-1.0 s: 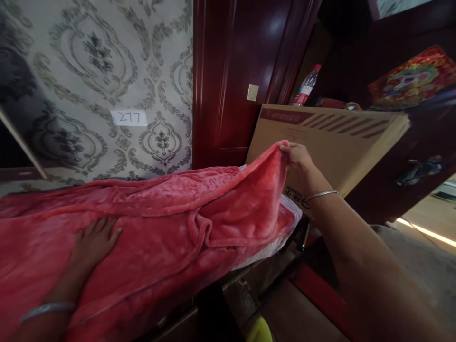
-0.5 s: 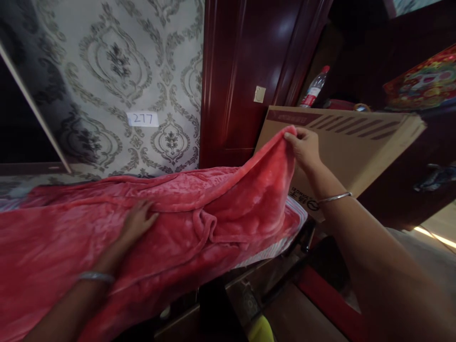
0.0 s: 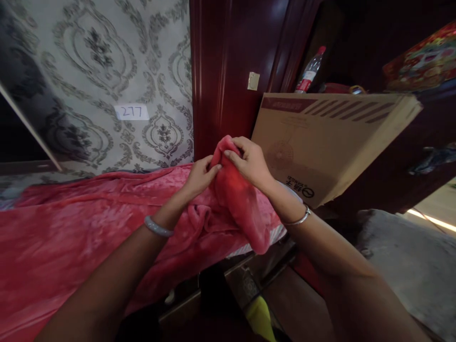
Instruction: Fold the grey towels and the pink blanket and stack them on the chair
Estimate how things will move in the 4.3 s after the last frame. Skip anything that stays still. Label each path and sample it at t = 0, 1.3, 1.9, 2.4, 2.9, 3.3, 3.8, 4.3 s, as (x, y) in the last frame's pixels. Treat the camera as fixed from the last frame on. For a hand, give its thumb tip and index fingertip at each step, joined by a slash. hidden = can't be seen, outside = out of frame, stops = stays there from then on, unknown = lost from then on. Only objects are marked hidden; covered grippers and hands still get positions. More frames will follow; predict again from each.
pink fleece blanket: (132, 242) (156, 238) (184, 228) (196, 211) (162, 196) (177, 202) (183, 206) (175, 208)
left hand: (221, 165)/(223, 164) (210, 139)/(210, 142) (233, 123)/(234, 127) (242, 122)/(242, 126) (238, 168)/(240, 169) (230, 213)/(230, 211) (215, 207)/(220, 209) (217, 228)/(218, 233)
right hand: (224, 152)/(226, 154) (267, 207)/(264, 205) (285, 193)/(284, 193) (301, 165)/(302, 166) (282, 187)/(284, 189) (286, 190)/(287, 196) (295, 188)/(293, 194) (284, 200)/(283, 202)

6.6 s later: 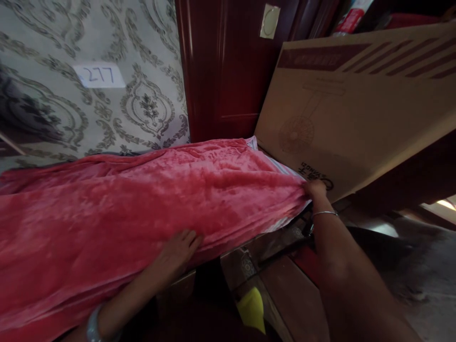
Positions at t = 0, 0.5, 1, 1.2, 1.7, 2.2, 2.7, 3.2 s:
pink fleece blanket: (125, 223) (130, 216) (155, 198) (156, 197) (167, 199) (169, 195) (168, 198) (163, 195)
left hand: (187, 252)/(203, 241) (192, 251)/(204, 243) (221, 209)/(228, 209) (213, 196)/(220, 195) (186, 163)/(181, 168) (178, 149)/(176, 153) (180, 162)/(180, 165) (210, 180)/(210, 181)

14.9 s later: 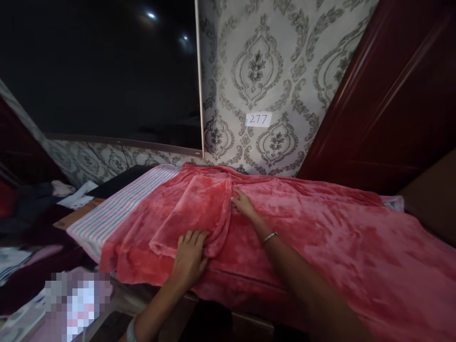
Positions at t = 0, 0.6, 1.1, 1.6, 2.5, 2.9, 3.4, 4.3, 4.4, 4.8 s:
pink fleece blanket: (303, 237) (323, 248) (329, 255) (329, 245) (326, 246) (327, 250) (330, 251) (322, 242) (323, 241) (319, 240)
left hand: (200, 252)/(208, 234) (235, 248)/(247, 242) (257, 257)/(266, 250) (217, 230)/(223, 221) (216, 238)/(212, 220) (215, 239)/(212, 221) (212, 240)/(209, 222) (220, 186)/(218, 181) stops
right hand: (231, 199)/(230, 190) (246, 189)/(243, 178) (256, 200)/(257, 187) (260, 226)/(262, 209) (272, 269)/(255, 258) (279, 268)/(263, 265) (240, 227)/(246, 209) (255, 190)/(251, 185) (256, 190)/(253, 187) (258, 190)/(253, 188)

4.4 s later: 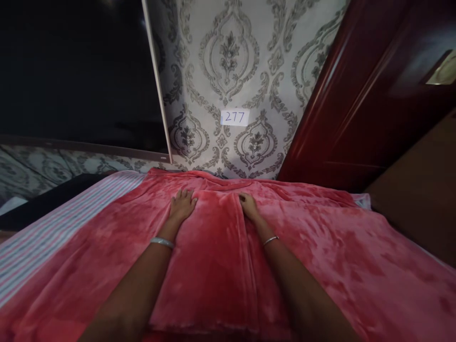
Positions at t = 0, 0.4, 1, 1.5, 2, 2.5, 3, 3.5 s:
pink fleece blanket: (310, 256) (305, 255) (307, 258) (306, 258) (305, 254) (304, 259) (315, 262) (320, 270)
left hand: (194, 199)/(192, 192) (197, 199)/(194, 191) (195, 197)/(195, 190) (186, 194)/(188, 194) (202, 198)/(202, 186) (201, 200)/(202, 193) (191, 202)/(190, 193) (193, 232)/(192, 214)
right hand: (236, 199)/(232, 196) (238, 199)/(233, 198) (238, 195)/(240, 188) (237, 200)/(238, 189) (219, 201)/(226, 185) (220, 208)/(230, 197) (220, 218)/(228, 200) (222, 239)/(229, 218)

